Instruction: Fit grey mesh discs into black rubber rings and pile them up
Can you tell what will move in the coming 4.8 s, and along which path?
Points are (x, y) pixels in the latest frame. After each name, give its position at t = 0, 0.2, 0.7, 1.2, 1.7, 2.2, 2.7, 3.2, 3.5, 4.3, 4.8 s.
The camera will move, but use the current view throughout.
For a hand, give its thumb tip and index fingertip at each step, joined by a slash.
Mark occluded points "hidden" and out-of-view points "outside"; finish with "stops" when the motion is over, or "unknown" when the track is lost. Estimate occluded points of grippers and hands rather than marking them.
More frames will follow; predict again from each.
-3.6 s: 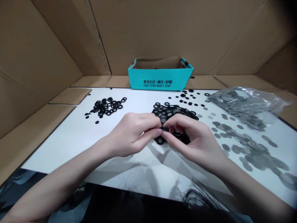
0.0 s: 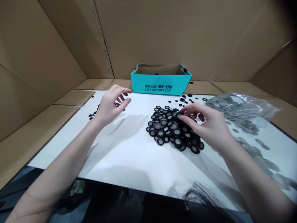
black rubber ring: hidden hidden hidden (117, 105) (138, 108) (152, 127) (158, 128) (159, 130) (157, 134) (158, 129) (159, 128)
grey mesh disc: hidden hidden hidden (224, 132) (199, 123) (154, 126) (159, 127) (159, 129) (157, 133) (158, 128) (159, 128)
left hand: (131, 100)/(133, 95) (118, 97)/(120, 96) (116, 108)/(117, 107) (114, 106)/(117, 106) (139, 111)/(136, 111) (154, 128)/(151, 127) (158, 127)/(157, 129) (158, 131)/(155, 134) (155, 136)/(153, 138) (157, 131)/(155, 134) (159, 132)/(156, 134)
right hand: (179, 116)/(180, 115) (181, 112)/(180, 113) (234, 127)/(229, 125) (230, 134)/(232, 135) (200, 125)/(201, 123) (157, 127)/(151, 126) (161, 130)/(163, 135) (162, 130)/(165, 137) (161, 132)/(165, 141) (162, 128)/(162, 133) (164, 129)/(168, 137)

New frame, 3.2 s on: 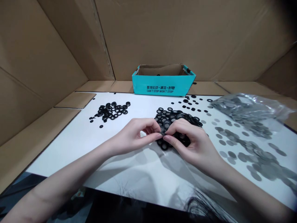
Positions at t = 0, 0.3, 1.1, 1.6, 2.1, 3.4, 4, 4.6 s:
left hand: (162, 136)/(159, 139) (159, 141)/(156, 143) (161, 136)/(159, 139) (164, 137)/(160, 140) (162, 137)/(160, 140) (159, 141)/(159, 143) (164, 140)/(162, 137) (165, 136)/(167, 130)

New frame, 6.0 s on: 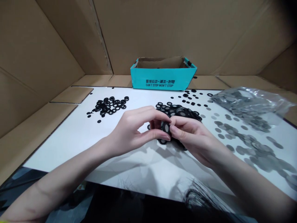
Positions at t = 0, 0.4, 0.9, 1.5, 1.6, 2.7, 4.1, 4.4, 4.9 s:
left hand: (172, 138)/(169, 128) (168, 136)/(171, 132) (173, 142)/(170, 130) (170, 138)/(177, 128) (171, 140)/(176, 128) (158, 127)/(151, 136) (157, 126)/(155, 133) (164, 131)/(160, 135) (162, 127)/(159, 131)
right hand: (168, 128)/(169, 138) (170, 128)/(172, 137) (170, 128)/(173, 138) (167, 128)/(166, 133) (165, 129)/(165, 133) (163, 133)/(165, 137) (166, 131)/(166, 134) (165, 126)/(166, 128) (163, 130)/(166, 131)

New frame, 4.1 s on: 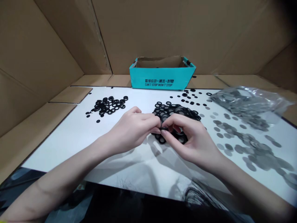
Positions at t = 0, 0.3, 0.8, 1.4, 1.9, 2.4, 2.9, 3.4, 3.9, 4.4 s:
black rubber ring: (163, 129) (165, 124) (164, 126) (164, 125) (163, 129) (164, 129) (165, 135) (164, 141) (163, 137) (160, 129)
grey mesh disc: (163, 129) (165, 124) (164, 126) (164, 125) (163, 129) (164, 129) (165, 135) (164, 136) (163, 137) (160, 129)
left hand: (156, 126)/(153, 133) (163, 130)/(158, 134) (160, 126)/(158, 130) (159, 127)/(157, 132) (156, 125)/(155, 132) (163, 131)/(164, 125) (165, 133)/(169, 133) (171, 146)/(172, 136) (170, 147)/(170, 130) (157, 126)/(157, 126)
right hand: (164, 131)/(164, 133) (163, 125)/(165, 127) (161, 129)/(165, 130) (160, 129)/(165, 130) (160, 131)/(162, 135) (161, 129)/(162, 131) (164, 137)/(165, 135) (160, 133)/(164, 133) (161, 144)/(163, 130) (162, 131)/(171, 124)

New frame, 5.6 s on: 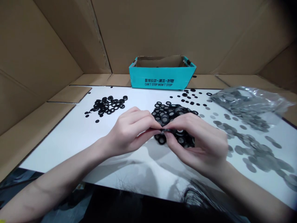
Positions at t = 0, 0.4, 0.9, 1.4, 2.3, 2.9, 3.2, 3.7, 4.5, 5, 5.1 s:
black rubber ring: (165, 130) (164, 129) (164, 129) (165, 127) (167, 121) (170, 119) (167, 132) (168, 140) (173, 152) (172, 149) (172, 148)
grey mesh disc: (165, 130) (164, 129) (164, 129) (165, 127) (167, 121) (170, 119) (167, 132) (168, 139) (173, 150) (172, 147) (172, 147)
left hand: (159, 130)/(160, 131) (159, 128)/(160, 130) (159, 128)/(158, 131) (159, 127)/(159, 128) (149, 114)/(150, 113) (140, 109)/(141, 106) (163, 134)/(160, 131) (164, 140)/(159, 144) (172, 152)/(162, 158) (176, 156)/(163, 154) (178, 159)/(164, 152)
right hand: (169, 131)/(166, 136) (169, 131)/(166, 137) (167, 131)/(165, 135) (169, 129)/(168, 132) (169, 123)/(167, 123) (170, 118)/(166, 118) (167, 129)/(163, 127) (163, 142)/(168, 135) (178, 138)/(167, 150) (172, 140)/(170, 148) (172, 139)/(169, 147)

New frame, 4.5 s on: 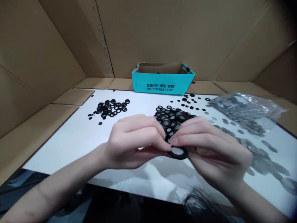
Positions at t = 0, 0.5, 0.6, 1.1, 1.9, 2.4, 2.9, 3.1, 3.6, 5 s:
black rubber ring: (177, 152) (177, 149) (176, 149) (175, 150) (174, 148) (171, 144) (172, 142) (172, 141) (170, 135) (171, 138)
grey mesh disc: (177, 151) (176, 148) (176, 148) (175, 150) (174, 148) (171, 144) (172, 142) (172, 141) (170, 135) (171, 138)
left hand: (177, 151)/(168, 157) (180, 156)/(168, 154) (182, 159)/(169, 152) (174, 154)/(169, 156) (171, 150)/(168, 154) (170, 146)/(170, 149) (166, 142)/(170, 146) (167, 141)/(168, 143) (169, 141)/(169, 136) (170, 140)/(171, 137)
right hand: (181, 140)/(172, 151) (175, 142)/(175, 148) (175, 141)/(174, 148) (179, 143)/(177, 146) (180, 141)/(176, 146) (178, 141)/(175, 144) (175, 144)/(173, 144) (174, 142)/(172, 144) (174, 138)/(177, 140) (173, 134)/(171, 136)

